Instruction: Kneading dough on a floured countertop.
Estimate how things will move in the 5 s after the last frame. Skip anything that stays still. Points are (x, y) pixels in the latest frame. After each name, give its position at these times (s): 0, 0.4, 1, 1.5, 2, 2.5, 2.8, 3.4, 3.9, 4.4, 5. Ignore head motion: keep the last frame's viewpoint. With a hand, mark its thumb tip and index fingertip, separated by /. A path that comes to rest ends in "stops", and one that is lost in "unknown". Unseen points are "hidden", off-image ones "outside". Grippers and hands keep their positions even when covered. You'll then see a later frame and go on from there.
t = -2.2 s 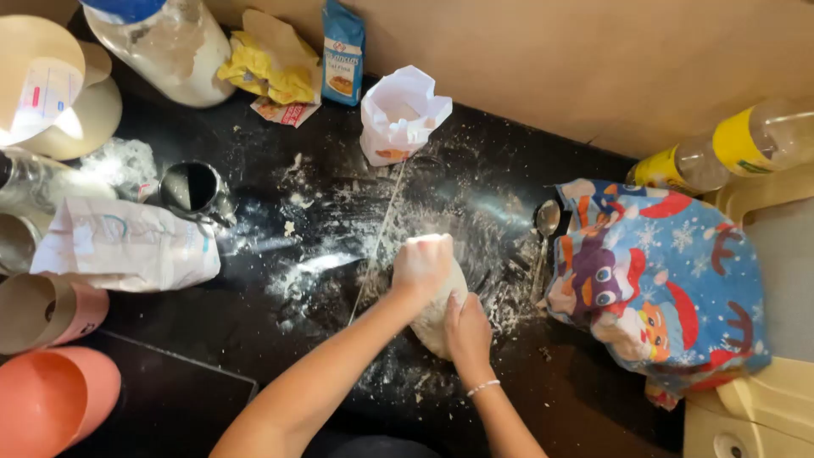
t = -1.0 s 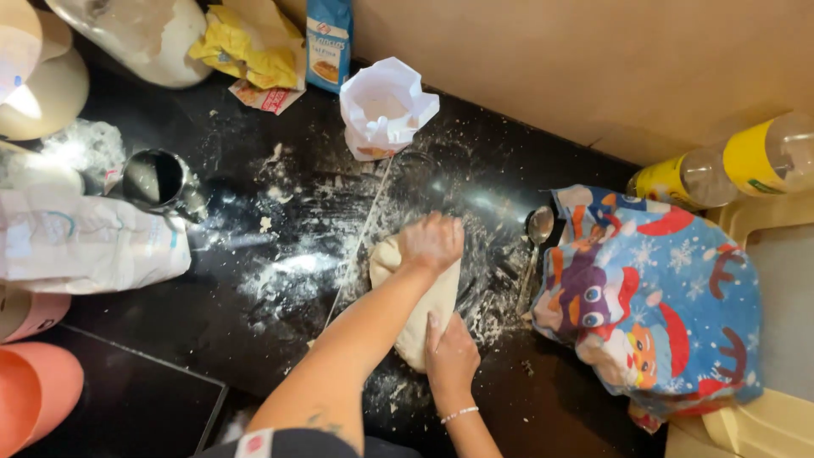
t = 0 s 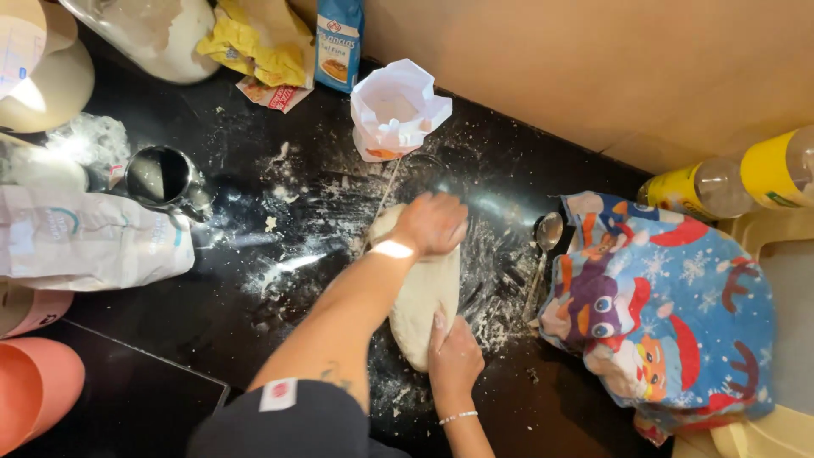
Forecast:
pale lump of dough: (421, 282) (416, 300) (436, 269) (407, 311) (434, 279) (419, 301) (435, 271) (420, 297) (440, 270) (419, 297) (422, 288)
left hand: (463, 225)/(452, 228) (439, 267)/(423, 242) (470, 177)/(460, 180) (426, 312)/(410, 304) (511, 205)/(483, 199) (439, 267)/(431, 293) (474, 200)/(462, 205) (441, 272)/(429, 288) (480, 209)/(467, 226) (465, 257)/(455, 264) (472, 242)/(443, 250)
right hand: (440, 317)/(447, 333) (436, 321)/(444, 332) (439, 320)/(443, 333) (434, 332)/(446, 348) (439, 331)/(438, 354) (406, 340)/(416, 365) (413, 342)/(418, 365) (382, 338)/(385, 357) (453, 293)/(486, 261) (433, 330)/(455, 340) (406, 330)/(420, 339)

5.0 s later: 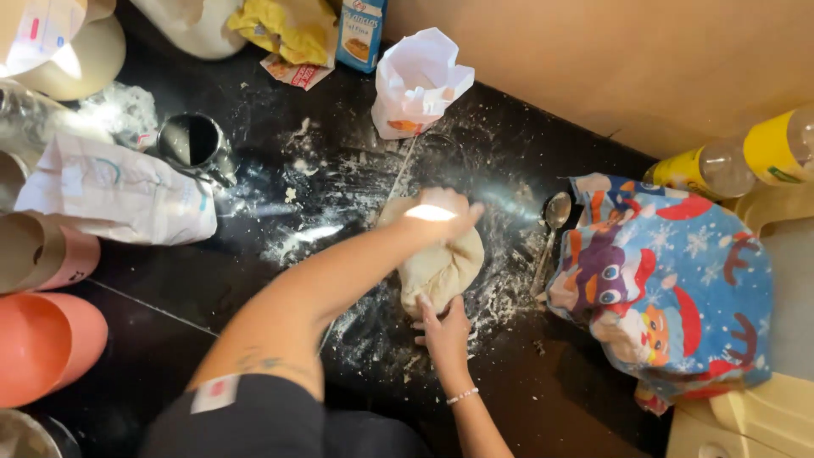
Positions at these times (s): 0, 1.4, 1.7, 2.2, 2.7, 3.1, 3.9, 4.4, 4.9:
pale lump of dough: (436, 256) (454, 247) (458, 252) (454, 239) (429, 246) (440, 244) (430, 261) (433, 248) (447, 236)
left hand: (485, 213)/(456, 223) (503, 223)/(501, 209) (540, 217)/(493, 236) (504, 216)/(493, 218) (495, 212)/(470, 221) (484, 229)/(469, 229) (479, 237)/(465, 241) (506, 246)/(467, 260) (495, 243)/(486, 238)
right hand: (421, 292)/(433, 304) (431, 293)/(457, 299) (437, 289)/(457, 295) (438, 292)/(452, 304) (389, 292)/(392, 293) (438, 307)/(436, 300) (434, 295)/(454, 308) (495, 273)/(500, 265) (483, 275)/(482, 280)

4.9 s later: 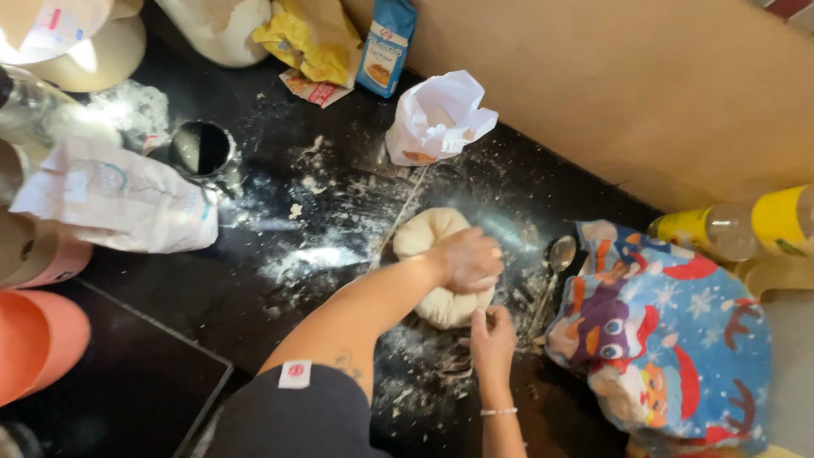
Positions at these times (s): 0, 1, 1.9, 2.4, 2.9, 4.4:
pale lump of dough: (445, 268) (452, 269) (442, 280) (440, 273) (443, 299) (410, 306)
left hand: (493, 281)/(485, 274) (498, 244)/(489, 245) (443, 299)/(447, 304) (423, 320)/(438, 311) (450, 229)/(446, 262) (429, 263)/(418, 258)
right hand: (478, 312)/(477, 318) (485, 303)/(513, 282) (441, 242)/(459, 265) (455, 218)/(463, 240) (460, 265)/(463, 298) (426, 305)/(429, 299)

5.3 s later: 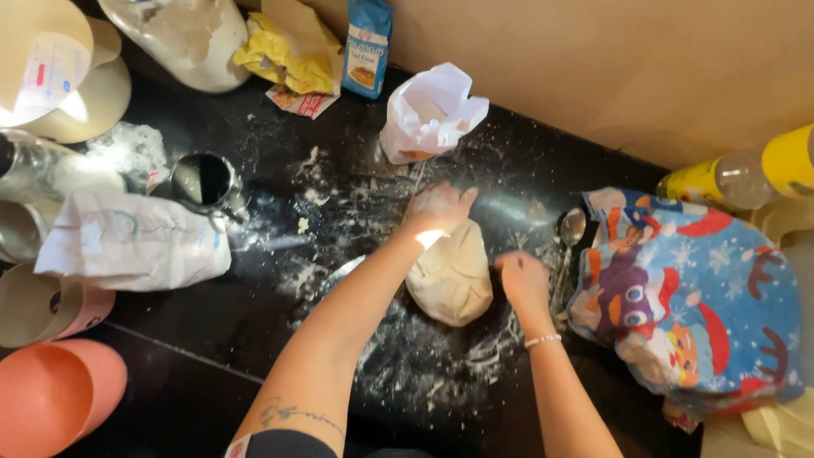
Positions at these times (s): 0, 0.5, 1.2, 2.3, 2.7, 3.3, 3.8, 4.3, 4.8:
pale lump of dough: (449, 270) (448, 308) (467, 253) (459, 256) (478, 253) (457, 328) (466, 255) (451, 276) (453, 326)
left hand: (477, 190)/(454, 204) (456, 322)/(444, 329) (502, 221)/(489, 226) (495, 237)/(480, 256) (511, 165)/(513, 188) (468, 355)/(453, 353) (478, 224)/(463, 236) (471, 193)/(454, 207) (465, 333)/(453, 352)
right hand: (512, 255)/(500, 260) (456, 346)/(460, 330) (507, 231)/(503, 231) (500, 243)/(498, 262) (512, 243)/(513, 254) (463, 350)/(471, 350) (491, 212)/(493, 224) (495, 258)/(494, 276) (471, 336)/(476, 335)

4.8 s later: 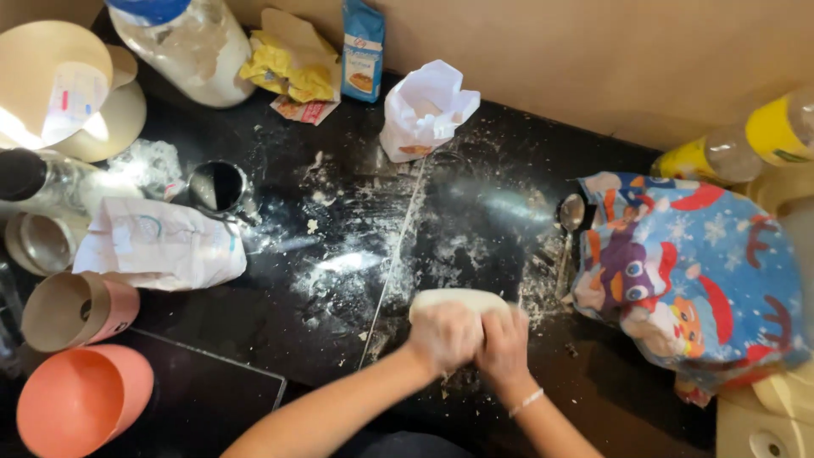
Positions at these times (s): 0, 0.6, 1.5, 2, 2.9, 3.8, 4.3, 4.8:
pale lump of dough: (460, 318) (462, 259) (460, 307) (468, 254) (456, 323) (459, 258) (471, 314) (478, 240)
left hand: (472, 322)/(462, 342) (479, 240)/(467, 245) (479, 302)/(462, 298) (482, 230)/(477, 236) (475, 333)/(461, 340) (471, 187)/(453, 206) (477, 333)/(475, 290) (486, 220)/(484, 196)
right hand: (480, 327)/(484, 327) (490, 243)/(491, 239) (471, 306)/(459, 281) (499, 233)/(493, 219) (477, 322)/(468, 294) (493, 261)/(495, 269) (479, 330)/(480, 294) (510, 214)/(511, 196)

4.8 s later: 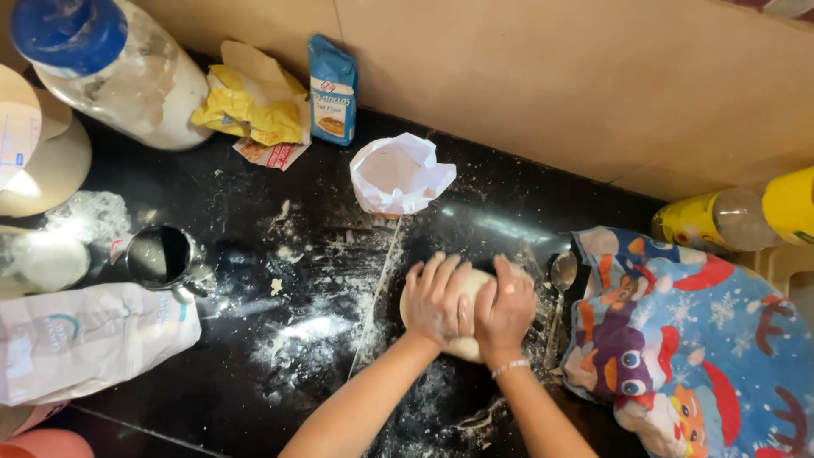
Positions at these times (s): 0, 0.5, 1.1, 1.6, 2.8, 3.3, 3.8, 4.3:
pale lump of dough: (460, 312) (459, 357) (439, 353) (454, 310) (452, 330) (445, 354) (469, 244) (448, 386)
left hand: (468, 296)/(468, 262) (468, 340)/(453, 332) (440, 344)/(439, 311) (460, 280)/(451, 272) (491, 297)/(475, 301) (450, 390)/(451, 350) (488, 230)/(480, 197) (421, 419)/(407, 426)
right hand: (496, 281)/(497, 259) (476, 354)/(475, 335) (461, 334)/(469, 313) (469, 275)/(467, 271) (492, 312)/(490, 319) (444, 389)/(464, 352) (490, 231)/(496, 204) (496, 421)/(492, 424)

